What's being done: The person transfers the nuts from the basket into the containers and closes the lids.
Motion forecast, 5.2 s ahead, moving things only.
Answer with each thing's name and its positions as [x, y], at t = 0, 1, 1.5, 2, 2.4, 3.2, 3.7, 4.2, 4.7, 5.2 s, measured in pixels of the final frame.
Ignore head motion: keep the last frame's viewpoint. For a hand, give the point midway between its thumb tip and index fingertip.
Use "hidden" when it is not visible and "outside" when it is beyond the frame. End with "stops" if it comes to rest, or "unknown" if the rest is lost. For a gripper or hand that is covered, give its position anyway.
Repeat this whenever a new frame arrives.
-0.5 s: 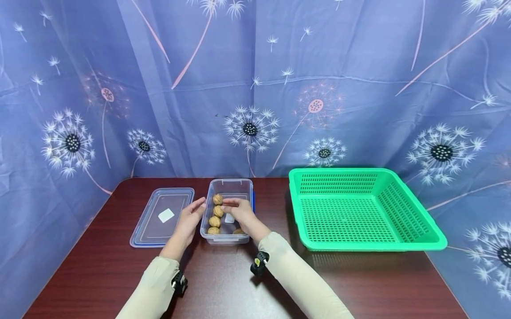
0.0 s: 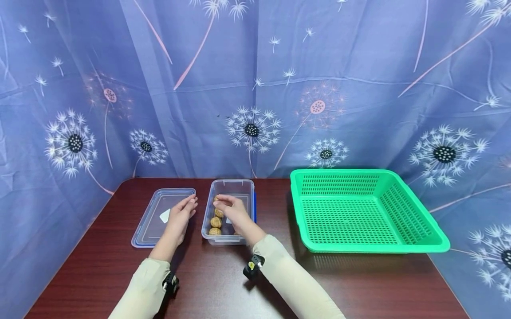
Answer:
clear plastic lid with blue rim: [164, 217] [164, 217] [167, 217] [168, 216] [169, 215] [168, 199] [179, 188] [194, 181] [209, 176] [219, 174]
left hand: [196, 198] [151, 201] [149, 211] [152, 215] [151, 213] [144, 201] [155, 193] [170, 188] [185, 182] [194, 176]
right hand: [217, 200] [179, 221] [177, 230] [178, 233] [180, 231] [179, 217] [195, 204] [215, 198] [235, 191] [247, 180]

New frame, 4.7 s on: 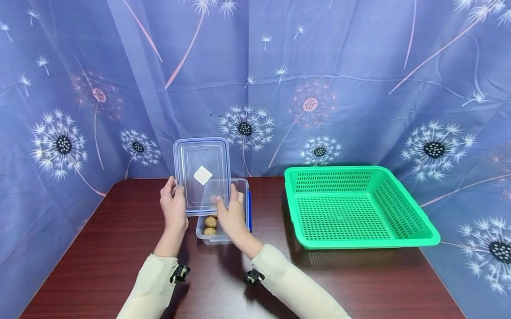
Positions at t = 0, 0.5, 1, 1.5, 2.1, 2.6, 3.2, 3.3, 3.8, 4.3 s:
clear plastic lid with blue rim: [203, 175] [213, 173] [218, 173] [219, 184] [222, 197] [224, 201] [224, 204] [225, 204] [225, 207] hidden
left hand: [178, 182] [187, 176] [191, 176] [192, 182] [200, 190] [206, 194] [208, 197] stops
right hand: [229, 190] [241, 179] [251, 177] [254, 179] [251, 187] [249, 190] [248, 193] stops

